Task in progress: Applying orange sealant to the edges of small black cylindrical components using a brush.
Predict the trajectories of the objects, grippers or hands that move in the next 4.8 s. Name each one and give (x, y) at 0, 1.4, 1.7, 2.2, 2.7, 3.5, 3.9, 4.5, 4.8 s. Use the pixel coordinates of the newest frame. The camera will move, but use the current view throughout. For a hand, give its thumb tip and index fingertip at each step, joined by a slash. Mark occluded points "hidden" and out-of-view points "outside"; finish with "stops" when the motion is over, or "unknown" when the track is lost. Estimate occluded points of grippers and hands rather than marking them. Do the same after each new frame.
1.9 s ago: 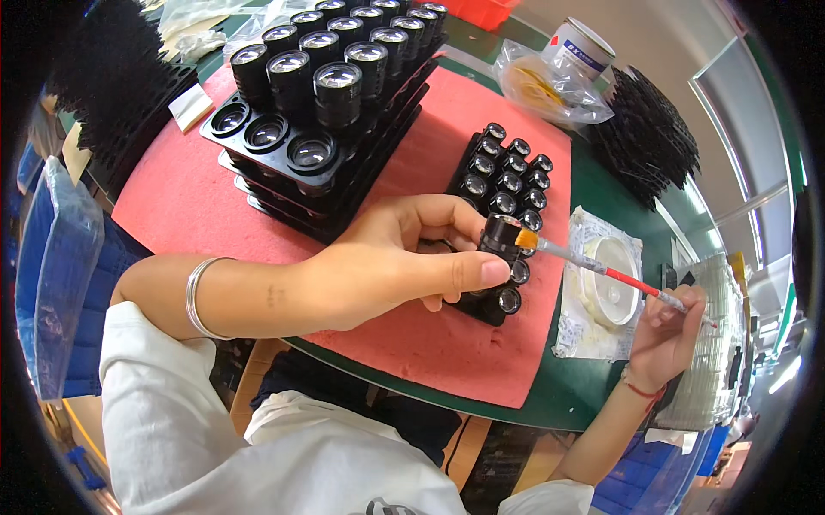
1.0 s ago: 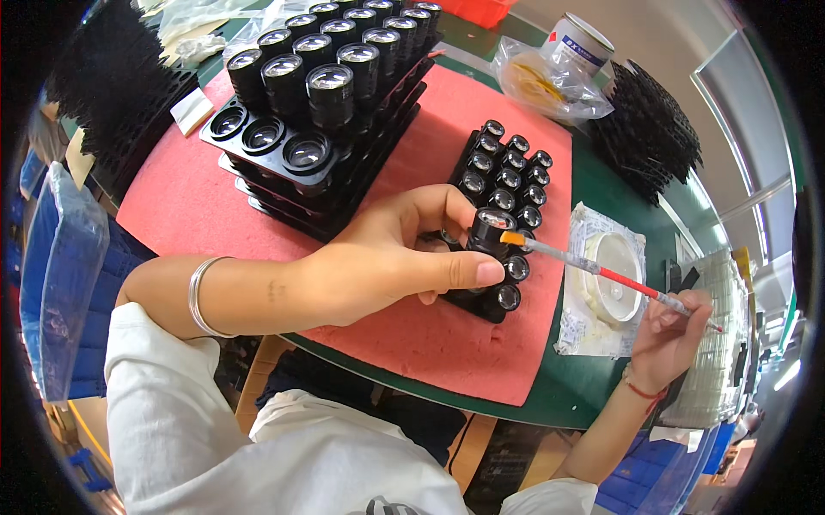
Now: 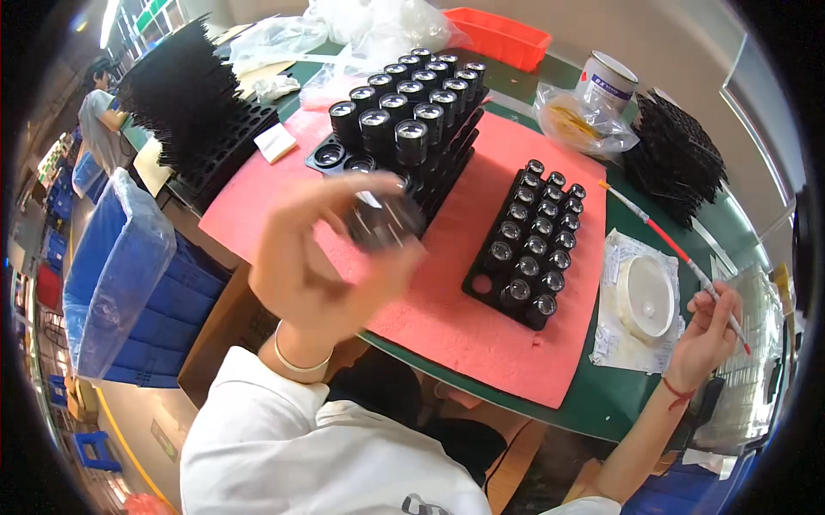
red and white brush: (675, 250) (716, 295) (721, 328) (716, 335) (711, 273) (653, 292) (666, 276) (697, 260) (699, 262)
black cylindrical lens component: (383, 219) (391, 163) stops
black cylindrical lens component: (499, 255) (499, 255) (503, 253) (528, 321) (536, 259) (546, 249) (553, 267) (318, 136) (359, 147)
left hand: (401, 232)/(359, 190) (482, 272)/(486, 242) (481, 269)/(491, 244) (505, 318)/(528, 292) (529, 279)/(530, 252) (537, 263)/(538, 256) (536, 274)/(551, 267) (330, 165)/(307, 139) (344, 166)/(329, 148)
right hand: (731, 295)/(717, 282) (749, 315)/(733, 306) (755, 329)/(734, 321) (737, 308)/(726, 311) (769, 315)/(752, 317) (745, 324)/(720, 321) (739, 310)/(717, 305) (744, 304)/(729, 290) (743, 302)/(729, 289)

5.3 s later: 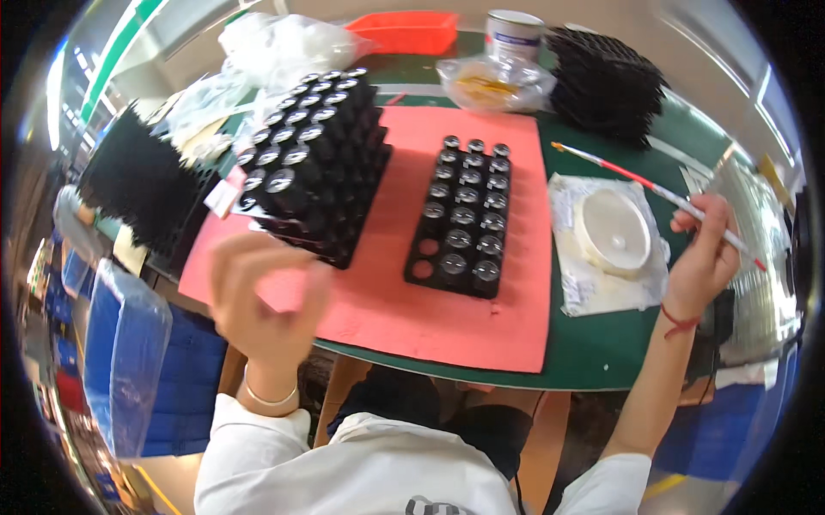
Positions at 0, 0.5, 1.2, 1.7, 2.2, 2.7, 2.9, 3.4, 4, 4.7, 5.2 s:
red and white brush: (657, 189) (700, 240) (676, 252) (669, 190) (597, 233) (596, 229) (603, 224) (649, 174) (656, 167) (649, 171) (658, 172)
black cylindrical lens component: (452, 267) (452, 271) (444, 307) (436, 252) (458, 230) (463, 233) (464, 230) (253, 211) (254, 180) stops
left hand: (322, 260)/(302, 250) (441, 285)/(437, 260) (436, 315)/(451, 281) (438, 270)/(449, 237) (446, 243)/(453, 231) (444, 245)/(459, 232) (444, 242)/(463, 229) (263, 226)/(217, 204) (249, 199)/(236, 184) (200, 210)/(189, 222) (155, 85)/(161, 100)
right hand: (718, 202)/(695, 199) (724, 220)/(711, 220) (719, 229)/(698, 238) (748, 203)/(727, 207) (725, 229)/(692, 233) (706, 224)/(680, 227) (702, 218)/(676, 223) (729, 207)/(706, 200) (728, 203)/(709, 193) (717, 196)/(701, 184) (721, 193)/(702, 184)

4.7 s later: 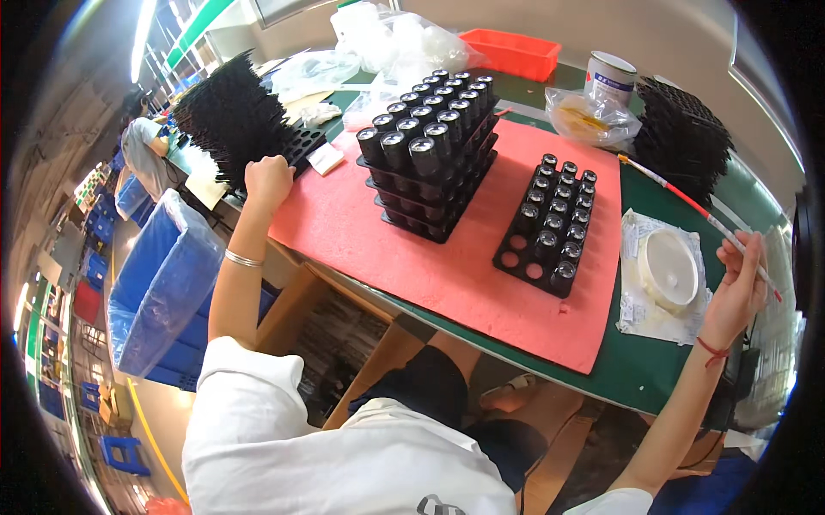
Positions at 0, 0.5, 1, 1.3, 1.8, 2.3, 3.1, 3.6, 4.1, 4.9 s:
red and white brush: (704, 214) (711, 214) (715, 217) (715, 216) (715, 217) (714, 220) (713, 220) (712, 220) (709, 226) (714, 262)
black perforated plastic tray: hidden (327, 58) (417, 94) (429, 111) stops
left hand: (293, 165)/(279, 174) (295, 34)/(293, 51) (396, 69)/(371, 88) (451, 84)/(396, 55) (473, 116)/(410, 73) (461, 94)/(441, 82) (474, 99)/(430, 73) (479, 100)/(437, 70) (535, 274)/(528, 250) (528, 253)/(532, 236)
right hand: (756, 243)/(745, 232) (759, 239)/(745, 230) (761, 237)/(744, 230) (763, 238)/(746, 231) (761, 237)/(746, 231) (760, 243)/(748, 234) (761, 247)/(752, 235) (760, 242)/(746, 235) (757, 236)/(738, 234) (765, 262)/(742, 266)

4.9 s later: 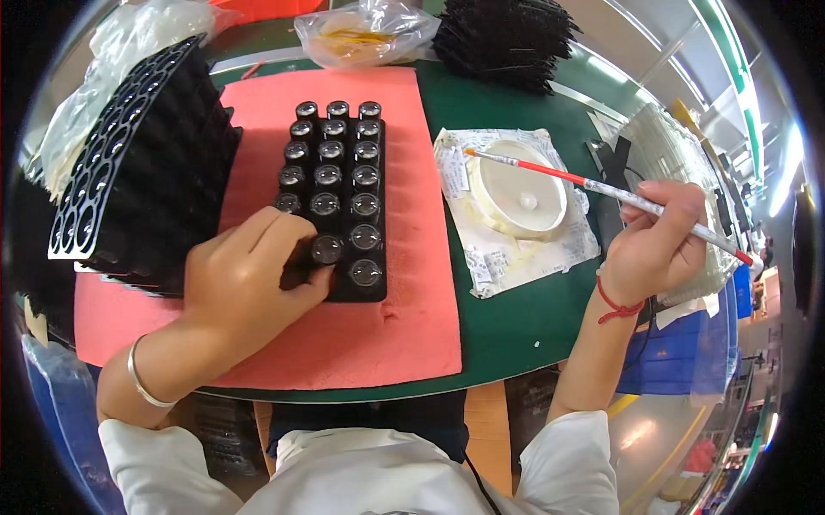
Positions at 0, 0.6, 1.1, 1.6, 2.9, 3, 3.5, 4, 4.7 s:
red and white brush: (603, 188) (634, 232) (619, 204) (599, 130) (520, 177) (522, 177) (567, 125) (577, 121) (577, 129)
black cylindrical lens component: (326, 250) (374, 369) (383, 368) (325, 233) (314, 202) (313, 201) (298, 320) (185, 33) (183, 32)
left hand: (312, 263)/(303, 244) (363, 387)/(360, 346) (363, 379)/(369, 343) (322, 275)/(321, 233) (311, 224)/(326, 208) (309, 225)/(328, 210) (306, 361)/(267, 280) (194, 35)/(182, 36) (358, 311)/(322, 283)
right hand: (693, 187)/(649, 187) (719, 232)/(668, 246) (700, 171)/(652, 193) (691, 152)/(668, 163) (664, 181)/(625, 186) (665, 181)/(625, 187) (675, 156)/(645, 154) (672, 150)/(648, 141) (675, 146)/(645, 144)

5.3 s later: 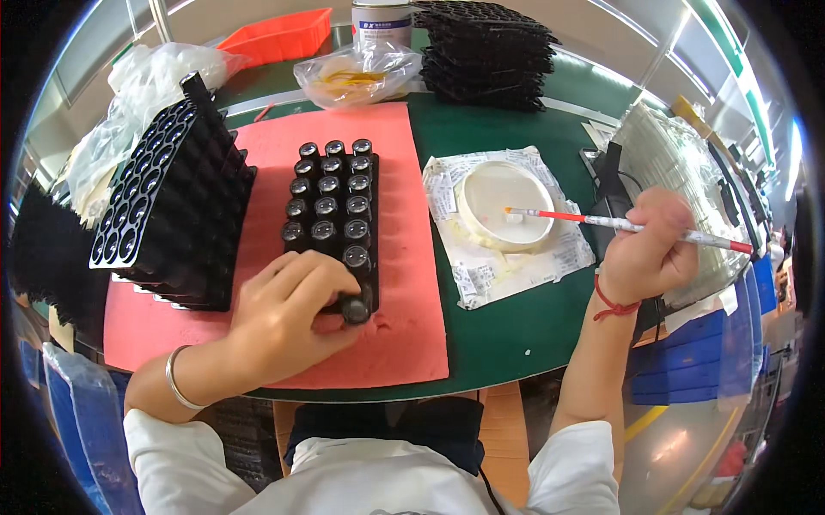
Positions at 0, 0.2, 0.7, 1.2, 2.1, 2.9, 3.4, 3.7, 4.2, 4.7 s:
red and white brush: (621, 224) (612, 217) (578, 185) (514, 204) (522, 179) (545, 158) (541, 155) (548, 162) (560, 177) (609, 227)
black cylindrical lens component: (356, 306) (364, 333) (371, 318) (342, 237) (333, 243) (185, 95) (177, 99) stops
black cylindrical lens component: (293, 234) (293, 234) (293, 234) (293, 234) (293, 234) (293, 234) (293, 234) (293, 234) (293, 234) (319, 287)
left hand: (354, 315)/(346, 294) (355, 339)/(358, 315) (361, 339)/(367, 297) (337, 261)/(339, 241) (323, 270)/(335, 236) (174, 104)/(180, 91) (166, 107)/(167, 87) (129, 184)/(119, 155) (297, 254)/(278, 234) (304, 292)/(315, 263)
right hand: (677, 198)/(642, 200) (663, 188)/(634, 190) (679, 149)/(637, 176) (666, 174)/(623, 188) (641, 156)/(607, 177) (642, 150)/(612, 165) (639, 147)/(611, 157) (636, 153)/(604, 161) (649, 158)/(610, 171) (680, 208)/(636, 230)

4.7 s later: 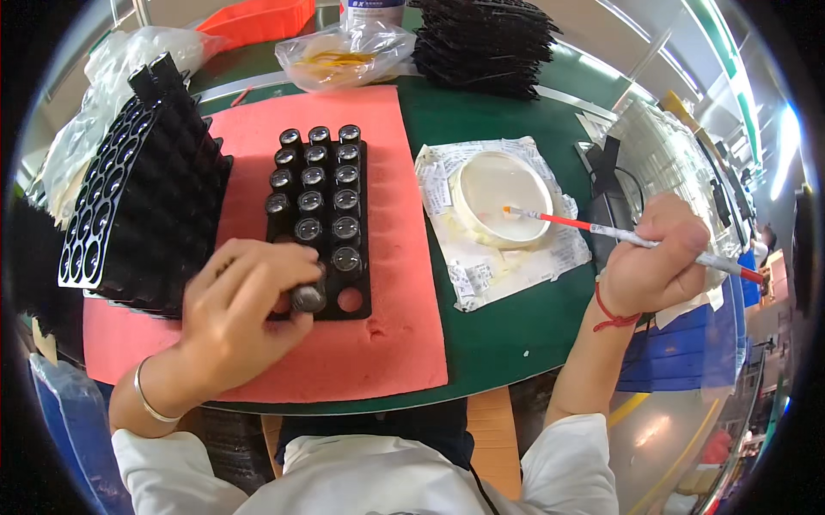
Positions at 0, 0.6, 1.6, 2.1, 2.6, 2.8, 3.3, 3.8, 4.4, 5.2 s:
red and white brush: (624, 234) (609, 198) (493, 205) (500, 200) (539, 161) (552, 157) (555, 151) (557, 159) (615, 217) (602, 184)
black cylindrical lens component: (308, 295) (333, 327) (309, 250) (314, 248) (259, 347) hidden (130, 93) (125, 99) stops
black cylindrical lens component: (346, 261) (346, 261) (346, 261) (346, 261) (346, 261) (346, 261) (346, 261) (346, 261) (346, 261) (361, 320)
left hand: (292, 300)/(304, 271) (313, 334)/(332, 300) (319, 281)/(309, 266) (314, 281)/(322, 244) (256, 358)/(218, 303) unknown
right hand: (699, 223)/(649, 237) (691, 164)/(645, 185) (650, 174)/(602, 183) (641, 164)/(600, 181) (651, 150)/(617, 167) (649, 152)/(620, 161) (648, 149)/(621, 147) (640, 142)/(606, 152) (692, 199)/(651, 212) (641, 154)/(620, 163)

